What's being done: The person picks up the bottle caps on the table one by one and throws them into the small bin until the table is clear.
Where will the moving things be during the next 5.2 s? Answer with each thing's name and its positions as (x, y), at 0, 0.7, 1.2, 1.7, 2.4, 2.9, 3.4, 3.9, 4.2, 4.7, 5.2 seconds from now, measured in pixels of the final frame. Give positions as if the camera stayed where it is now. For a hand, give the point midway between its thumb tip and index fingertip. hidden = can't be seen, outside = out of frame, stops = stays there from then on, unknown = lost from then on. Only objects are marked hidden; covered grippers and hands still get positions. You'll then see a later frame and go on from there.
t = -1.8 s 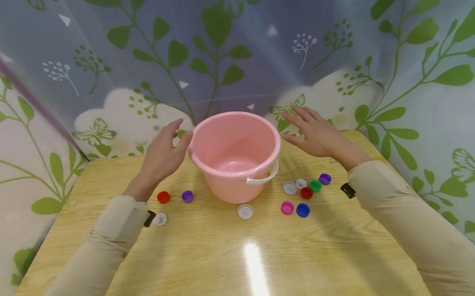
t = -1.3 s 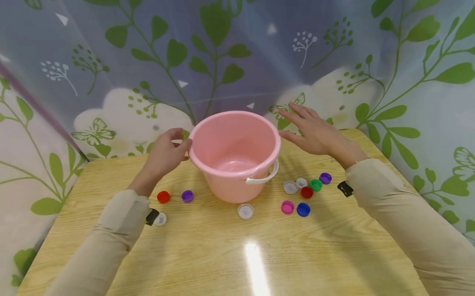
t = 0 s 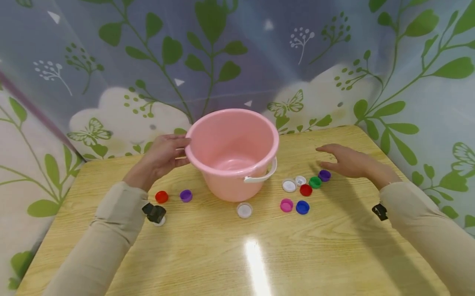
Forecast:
purple bottle cap: (324, 175) (325, 175) (326, 175) (326, 169) (318, 140) (294, 117) (264, 117) (244, 126) (237, 131) (237, 134) (242, 159)
right hand: (313, 157) (319, 175) (319, 177) (320, 169) (309, 141) (287, 119) (259, 121) (241, 131) (233, 135) (234, 139) (236, 134)

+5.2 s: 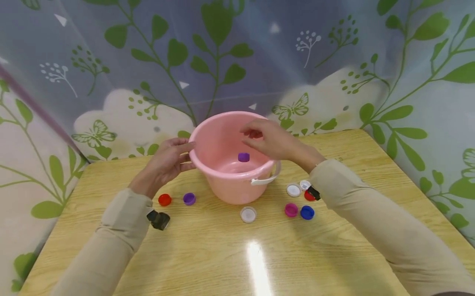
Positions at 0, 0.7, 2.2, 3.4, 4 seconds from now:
green bottle cap: (320, 187) (320, 187) (320, 186) (318, 137) (282, 115)
right hand: (241, 137) (299, 133) (313, 187) (311, 139) (276, 118)

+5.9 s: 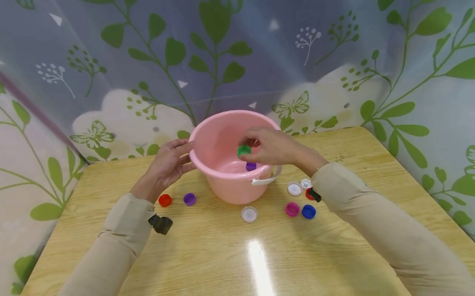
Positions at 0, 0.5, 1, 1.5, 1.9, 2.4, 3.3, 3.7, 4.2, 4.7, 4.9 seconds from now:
green bottle cap: (244, 151) (242, 169) stops
small white bottle cap: (306, 183) (306, 183) (306, 183) (306, 183) (306, 183) (307, 182) (311, 152) (301, 123) (240, 131) (223, 153) (222, 159)
right hand: (240, 152) (246, 136) (291, 130) (305, 170) (301, 181) (301, 182) (304, 153) (294, 125) (236, 134) (219, 155) (220, 159)

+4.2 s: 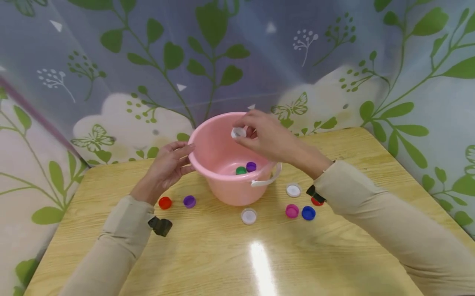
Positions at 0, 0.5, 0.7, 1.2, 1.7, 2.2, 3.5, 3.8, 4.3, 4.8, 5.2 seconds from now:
small white bottle cap: (238, 133) (221, 155) (221, 161) (220, 165) (237, 166) (254, 166) stops
right hand: (234, 136) (218, 157) (218, 161) (218, 165) (218, 159) (235, 140) (311, 199) stops

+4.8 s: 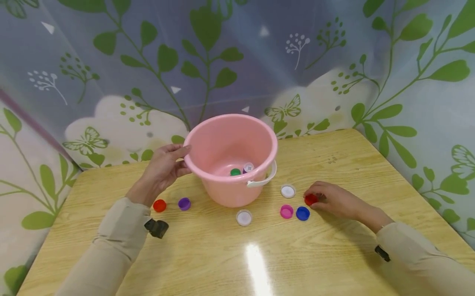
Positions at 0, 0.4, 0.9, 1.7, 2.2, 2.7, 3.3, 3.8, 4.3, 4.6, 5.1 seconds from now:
red bottle cap: (311, 199) (311, 199) (311, 176) (281, 118) (246, 119) (246, 125) (247, 128) (247, 127) (226, 166) stops
right hand: (304, 200) (304, 199) (305, 177) (275, 122) (242, 123) (243, 129) (243, 131) (243, 130) (246, 128) (249, 122) (281, 145)

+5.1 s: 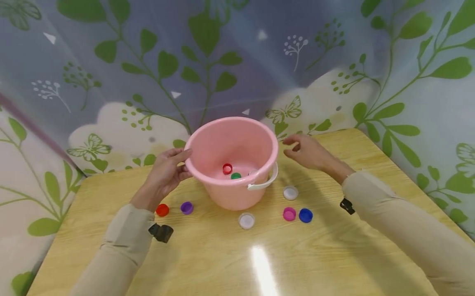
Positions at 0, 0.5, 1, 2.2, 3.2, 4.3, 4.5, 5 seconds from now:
wide white bottle cap: (290, 192) (290, 192) (290, 193) (281, 116) (244, 131) (237, 170) stops
right hand: (282, 147) (285, 192) (284, 193) (274, 119) (240, 134) (241, 134) (245, 128) (282, 135)

